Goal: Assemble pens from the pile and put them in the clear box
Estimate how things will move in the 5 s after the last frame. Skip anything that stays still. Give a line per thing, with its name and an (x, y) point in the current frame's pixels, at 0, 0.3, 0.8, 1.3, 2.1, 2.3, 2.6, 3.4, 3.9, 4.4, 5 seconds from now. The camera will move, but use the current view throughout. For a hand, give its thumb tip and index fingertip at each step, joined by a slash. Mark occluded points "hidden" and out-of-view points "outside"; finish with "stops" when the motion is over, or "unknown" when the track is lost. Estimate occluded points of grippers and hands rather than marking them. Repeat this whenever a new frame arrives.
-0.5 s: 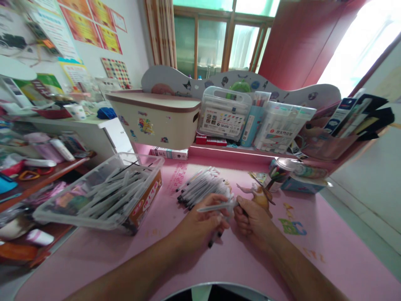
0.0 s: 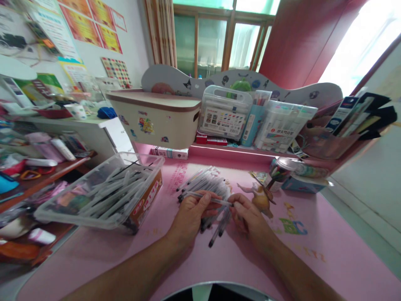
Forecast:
translucent gel pen: (210, 199) (210, 199) (211, 200) (211, 201) (177, 185) (198, 198) (206, 216) (213, 227) (194, 214) (125, 137) hidden
thin black ink refill: hidden hidden hidden hidden (229, 192) (224, 195) (238, 216) (214, 229) (192, 217) (122, 139) hidden
left hand: (213, 193)/(217, 199) (214, 194)/(217, 200) (214, 194)/(218, 201) (215, 195)/(218, 201) (178, 175)/(183, 179) (211, 193)/(207, 191) (208, 193)/(211, 207) (215, 209)/(221, 207) (201, 195)/(203, 199) (139, 152)/(142, 152) (147, 158)/(149, 156)
right hand: (233, 201)/(231, 208) (231, 206)/(232, 209) (235, 199)/(231, 214) (231, 201)/(231, 216) (238, 198)/(241, 207) (233, 202)/(237, 211) (234, 224)/(231, 210) (225, 224)/(214, 215) (238, 216)/(231, 217) (236, 217)/(228, 220) (237, 218)/(228, 220)

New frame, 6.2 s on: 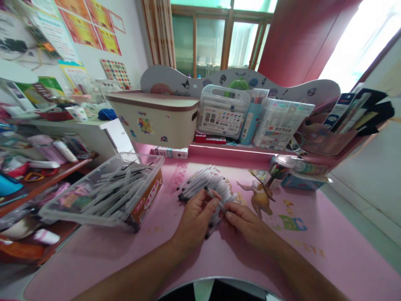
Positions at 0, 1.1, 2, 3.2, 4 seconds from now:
translucent gel pen: (216, 201) (213, 214) (207, 202) stops
left hand: (221, 202)/(219, 201) (218, 197)/(212, 191) (219, 200)/(222, 202) stops
right hand: (224, 214)/(223, 222) (230, 203)/(223, 209) (231, 200)/(234, 213) (229, 204)/(230, 210) (228, 205)/(229, 211)

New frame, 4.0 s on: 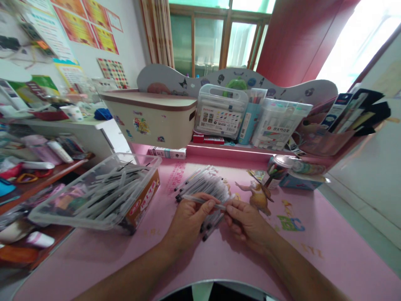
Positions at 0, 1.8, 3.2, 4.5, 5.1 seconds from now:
translucent gel pen: (204, 201) (211, 229) hidden hidden hidden
left hand: (218, 201)/(219, 204) (212, 213)/(220, 215) unknown
right hand: (226, 206)/(226, 212) (231, 217)/(221, 214) (227, 219)/(221, 224) stops

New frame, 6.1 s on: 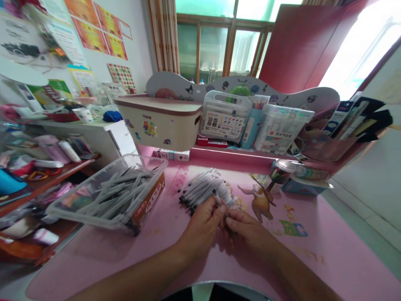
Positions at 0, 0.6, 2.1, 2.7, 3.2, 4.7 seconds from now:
translucent gel pen: (221, 207) (217, 206) (208, 238) (212, 206) (209, 202) (207, 198)
left hand: (229, 206)/(228, 212) (222, 205)/(220, 212) (228, 216)/(227, 227) (222, 209)/(225, 205) (217, 199)/(219, 203) (211, 194)/(213, 199)
right hand: (225, 220)/(224, 228) (225, 216)/(226, 226) (232, 204)/(230, 224) (234, 200)/(236, 218) (231, 203)/(233, 220) (229, 215)/(234, 211)

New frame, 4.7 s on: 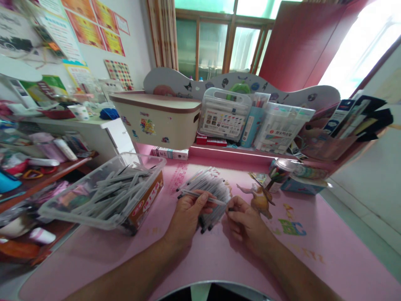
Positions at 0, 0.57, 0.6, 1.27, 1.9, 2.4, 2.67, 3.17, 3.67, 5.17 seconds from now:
translucent gel pen: (206, 197) (177, 183) (176, 183) (215, 223) (212, 222) (147, 141) (151, 145) (145, 158) hidden hidden
thin black ink refill: hidden (232, 205) (232, 202) (226, 221) (215, 227) (143, 148) hidden hidden hidden hidden
left hand: (210, 194)/(212, 198) (177, 177)/(184, 182) (175, 177)/(181, 181) (219, 207)/(223, 215) (213, 208)/(219, 210) (162, 160)/(159, 164) (156, 150)/(159, 152) (156, 158)/(155, 159) (152, 160)/(154, 163) (216, 211)/(214, 213)
right hand: (228, 214)/(234, 210) (232, 203)/(236, 212) (233, 201)/(237, 210) (237, 213)/(235, 209) (225, 221)/(219, 205) (230, 215)/(223, 205) (229, 214)/(223, 205) (228, 216)/(223, 208) (234, 215)/(227, 212) (230, 216)/(221, 215)

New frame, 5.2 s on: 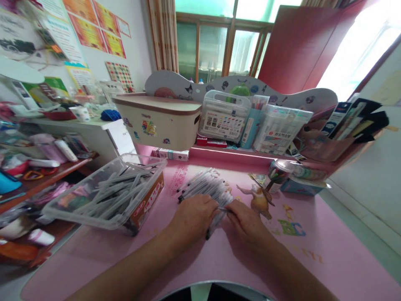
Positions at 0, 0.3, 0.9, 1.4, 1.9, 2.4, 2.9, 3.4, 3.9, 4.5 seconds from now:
translucent gel pen: (219, 215) (222, 213) (221, 212) (215, 202) (207, 198) (207, 199) (207, 199) (207, 199) (205, 196) (171, 182)
left hand: (216, 211)/(215, 214) (214, 221)/(215, 222) (208, 214)/(212, 215) (219, 202)/(216, 200) (218, 199)/(213, 199) (218, 199)/(214, 199) (218, 200)/(214, 200) (219, 201)/(214, 200) (214, 198)/(211, 198) (178, 179)/(182, 182)
right hand: (230, 217)/(221, 215) (224, 223)/(223, 230) (226, 224)/(220, 199) (230, 205)/(225, 222) (227, 206)/(232, 219) (228, 207)/(228, 213) (230, 202)/(227, 216) (228, 205)/(229, 217) (227, 208)/(230, 214) (232, 201)/(238, 210)

